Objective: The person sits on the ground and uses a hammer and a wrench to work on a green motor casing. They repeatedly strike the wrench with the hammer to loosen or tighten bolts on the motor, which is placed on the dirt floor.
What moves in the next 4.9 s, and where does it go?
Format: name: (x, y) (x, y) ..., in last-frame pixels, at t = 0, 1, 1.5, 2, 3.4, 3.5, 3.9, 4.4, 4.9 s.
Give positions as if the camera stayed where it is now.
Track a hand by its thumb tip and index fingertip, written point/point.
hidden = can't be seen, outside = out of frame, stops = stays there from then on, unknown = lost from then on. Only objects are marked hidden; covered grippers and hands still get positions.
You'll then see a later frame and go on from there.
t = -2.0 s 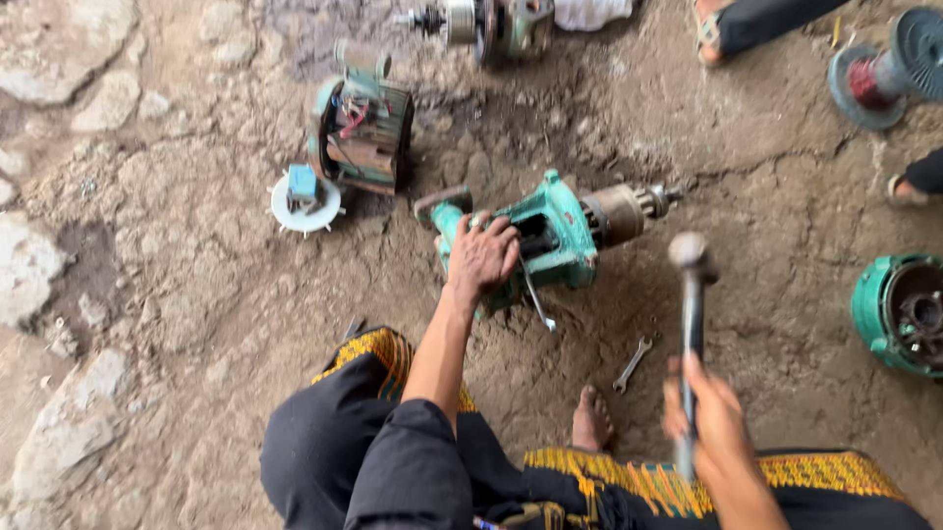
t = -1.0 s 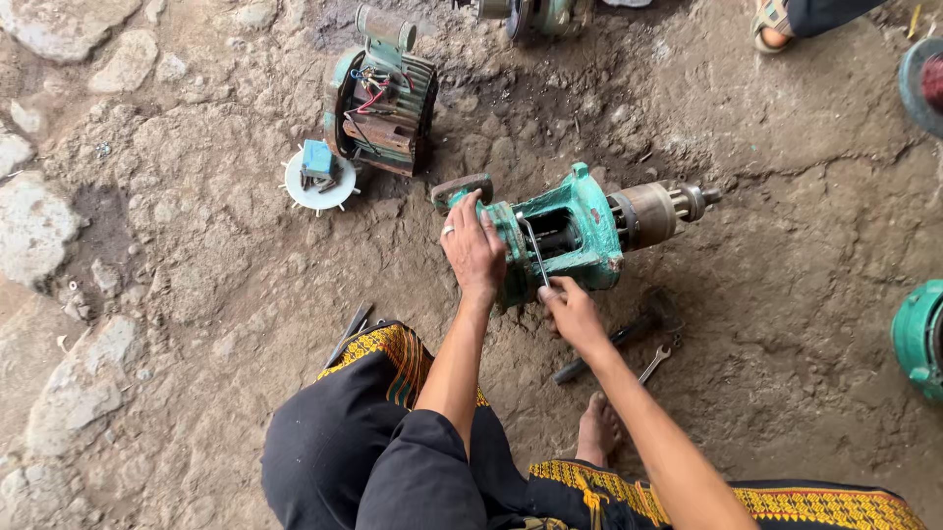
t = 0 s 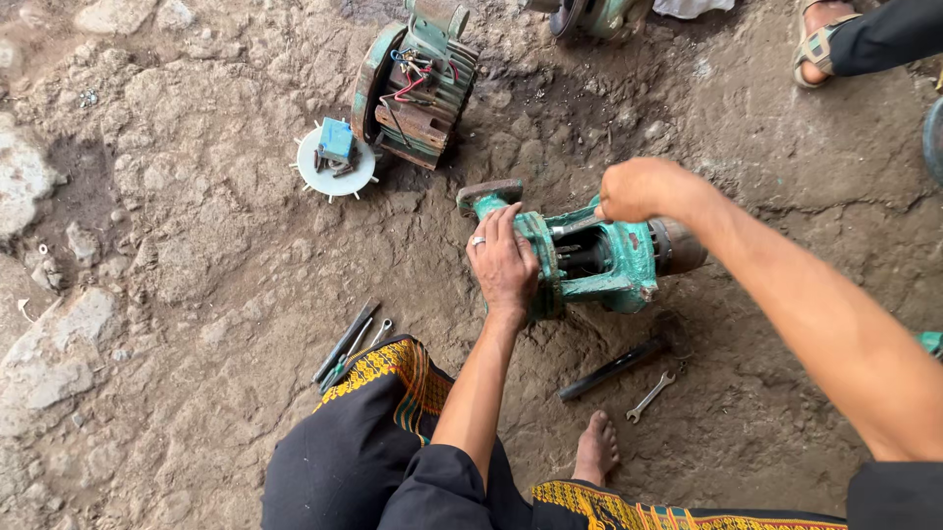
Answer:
hammer with dark handle: (625, 362) (625, 362) (625, 362) (625, 362) (625, 362) (625, 362) (618, 363) (739, 375) (732, 137)
long silver ring wrench: (586, 224) (602, 267) (615, 290) (586, 259) (567, 258) (582, 262) (585, 263) (590, 263) (609, 259)
left hand: (517, 235)/(514, 204) (521, 233)/(510, 199) (523, 232)/(517, 204) (522, 234)/(517, 204) (581, 299)/(571, 251) (579, 292)/(562, 257) (574, 277)/(562, 262) (583, 286)/(563, 266) (581, 303)/(576, 261)
right hand: (599, 215)/(620, 216) (599, 305)/(592, 303) (640, 299)/(642, 296) (605, 249)/(622, 247) (567, 232)/(585, 241) (636, 237)/(627, 226) (578, 354)/(588, 374) (714, 385)/(730, 408) (809, 200)/(827, 122)

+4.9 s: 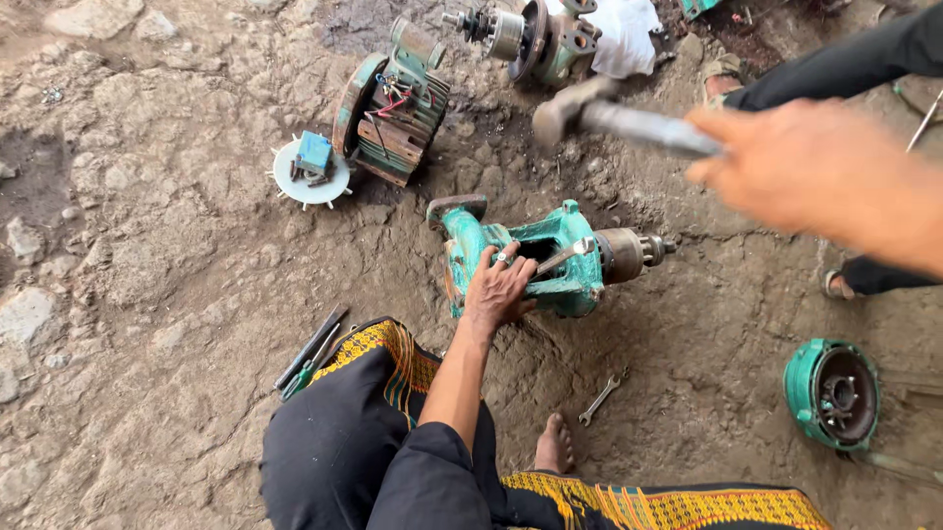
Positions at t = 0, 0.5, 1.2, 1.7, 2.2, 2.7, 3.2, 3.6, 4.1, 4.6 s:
hammer with dark handle: (656, 132) (648, 207) (681, 325) (731, 311) (531, 419) (532, 409) stops
long silver ring wrench: (558, 259) (556, 257) (533, 330) (533, 330) (533, 330) (533, 330) (578, 318) (610, 300) (563, 300) (552, 264)
left hand: (533, 305)/(528, 266) (532, 301)/(524, 261) (526, 288)/(533, 272) (534, 297)/(528, 267) (488, 250)/(486, 231) (485, 252)/(486, 232) (485, 260)/(486, 233) (482, 259)/(486, 234) (487, 257)/(496, 236) (492, 262)/(500, 239)
right hand: (706, 189)/(710, 138) (683, 233)/(684, 199) (737, 337)/(711, 303) (763, 382)/(754, 346) (536, 439)/(533, 413) (529, 394)/(536, 389) (564, 333)/(571, 329) (593, 307)/(591, 288) (557, 307)/(541, 289) (565, 275)/(566, 275)

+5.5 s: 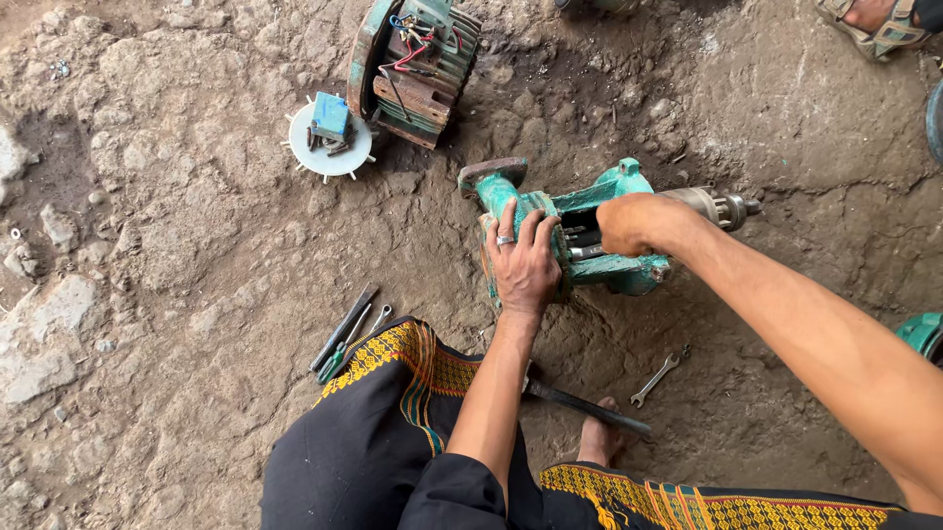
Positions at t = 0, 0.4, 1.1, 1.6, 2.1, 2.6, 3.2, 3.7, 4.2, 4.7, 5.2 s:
hammer with dark handle: (575, 403) (575, 403) (575, 403) (575, 403) (575, 403) (604, 414) (795, 163) (728, 204) (785, 193) (809, 168) (820, 195)
long silver ring wrench: (592, 249) (588, 248) hidden hidden (616, 244) (601, 238) (624, 235) (630, 242) (630, 246) (632, 256) (635, 255)
left hand: (541, 241)/(551, 216) (541, 243)/(552, 218) (593, 286)/(586, 224) (583, 289)/(582, 228) (589, 293)/(579, 245) (581, 286)/(572, 239) (589, 282)/(581, 230) (596, 283)/(583, 233) stops
right hand: (622, 241)/(627, 245) (616, 240)/(619, 240) (612, 237)/(613, 238) (588, 234)/(596, 233) (566, 381)/(568, 365) (563, 404)/(571, 386) (784, 180)/(785, 138) (732, 197)/(731, 163) (791, 195)/(787, 150) (826, 178)/(851, 128) (829, 204)/(843, 150)

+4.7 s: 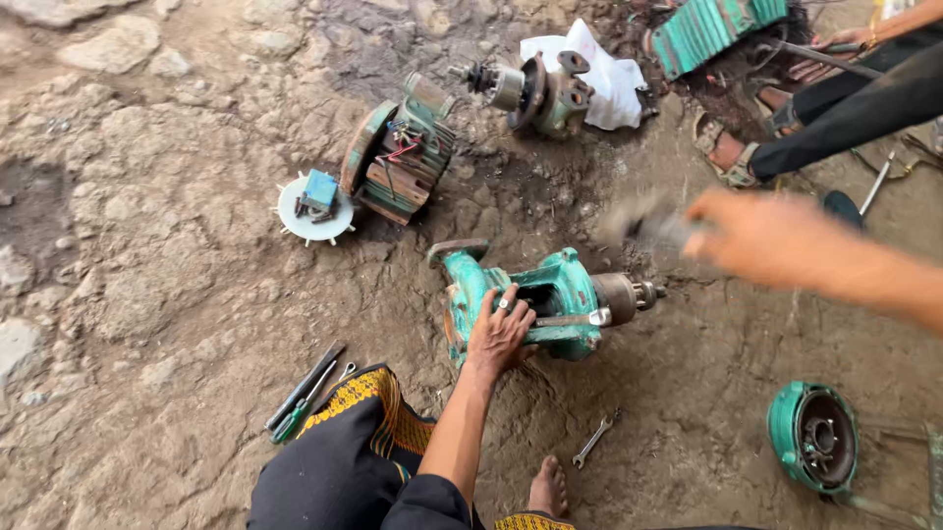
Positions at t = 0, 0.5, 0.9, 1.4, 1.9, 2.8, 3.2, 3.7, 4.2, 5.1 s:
hammer with dark handle: (675, 231) (684, 248) (636, 311) (633, 327) (643, 341) (645, 390) (644, 429) (609, 415) (536, 401) (570, 395)
long silver ring wrench: (566, 319) (568, 319) (561, 334) (559, 339) (561, 345) (555, 359) (555, 369) (546, 370) (535, 375) (511, 354)
green motor casing with rotor shaft: (542, 305) (541, 303) (535, 297) (530, 302) (534, 304) (534, 303) (539, 309) (527, 302) stops
left hand: (536, 344)/(528, 305) (532, 347)/(526, 309) (524, 334)/(524, 315) (530, 348)/(522, 313) (529, 351)/(520, 314) (527, 342)/(519, 315) (527, 346)/(522, 317) (517, 345)/(512, 314) (507, 349)/(506, 313) (479, 289)/(476, 273)
right hand: (687, 245)/(696, 217) (693, 263)/(695, 231) (634, 326)/(639, 307) (647, 346)/(650, 321) (649, 358)/(649, 336) (655, 415)/(648, 377) (656, 455)/(653, 418) (605, 390)/(598, 399) (556, 364)/(531, 383) (519, 393)/(519, 374)

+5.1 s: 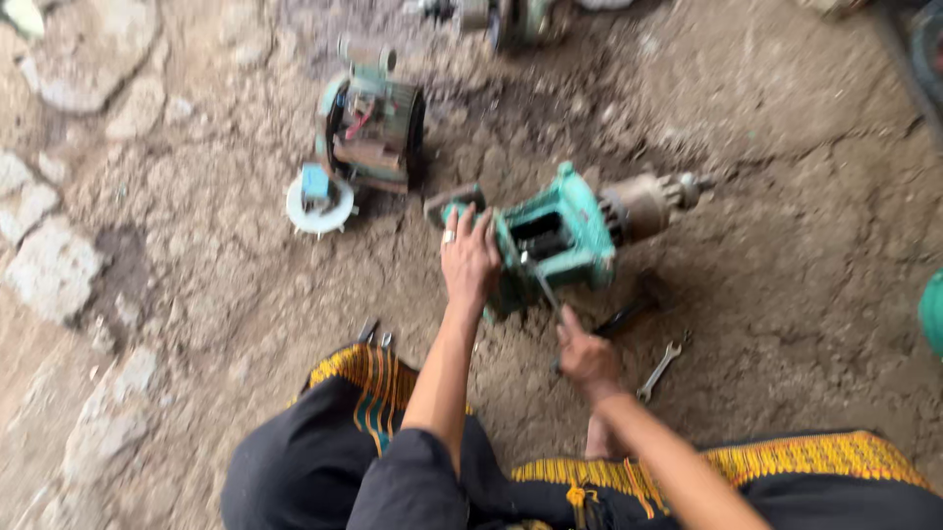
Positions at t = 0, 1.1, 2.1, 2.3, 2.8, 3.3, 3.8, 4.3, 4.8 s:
long silver ring wrench: (547, 291) (478, 416) (572, 252) (568, 250) (562, 243) (566, 254) (564, 286) (586, 269) (569, 242)
green motor casing with rotor shaft: (551, 240) (577, 329) (552, 236) stops
left hand: (492, 229)/(490, 213) (353, 301)/(361, 258) (492, 287)/(482, 230) (489, 280)/(487, 231) (483, 273)/(490, 231) (487, 274)/(492, 232) (485, 277)/(489, 232) (499, 284)/(491, 237) (492, 279)/(498, 238)
right hand: (557, 331)/(560, 311) (568, 525)/(569, 509) (593, 264)/(598, 260) (587, 256)/(596, 256) (595, 238)/(601, 235) (586, 263)/(598, 265) (578, 322)/(580, 298) (580, 310)/(585, 307) (591, 232)/(586, 222)

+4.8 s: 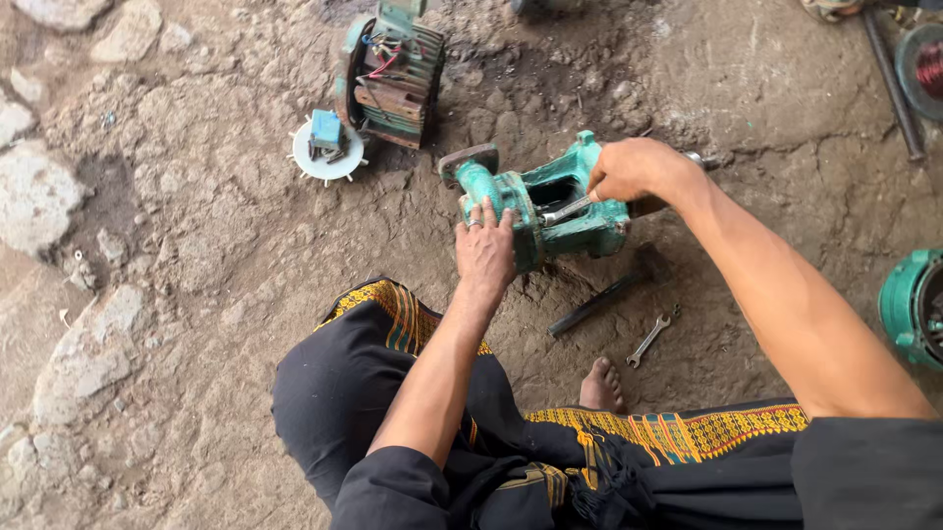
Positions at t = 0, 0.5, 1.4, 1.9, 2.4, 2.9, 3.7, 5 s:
long silver ring wrench: (575, 208) (570, 210) (579, 204) (561, 193) (571, 252) (591, 234) (575, 180) (575, 251)
right hand: (597, 198)/(592, 189) (599, 207)/(596, 206) (600, 195)/(607, 193) (569, 164)/(579, 160) (583, 286)/(592, 274) (602, 269)/(601, 259) (598, 142)/(585, 159) (572, 284)/(578, 271)

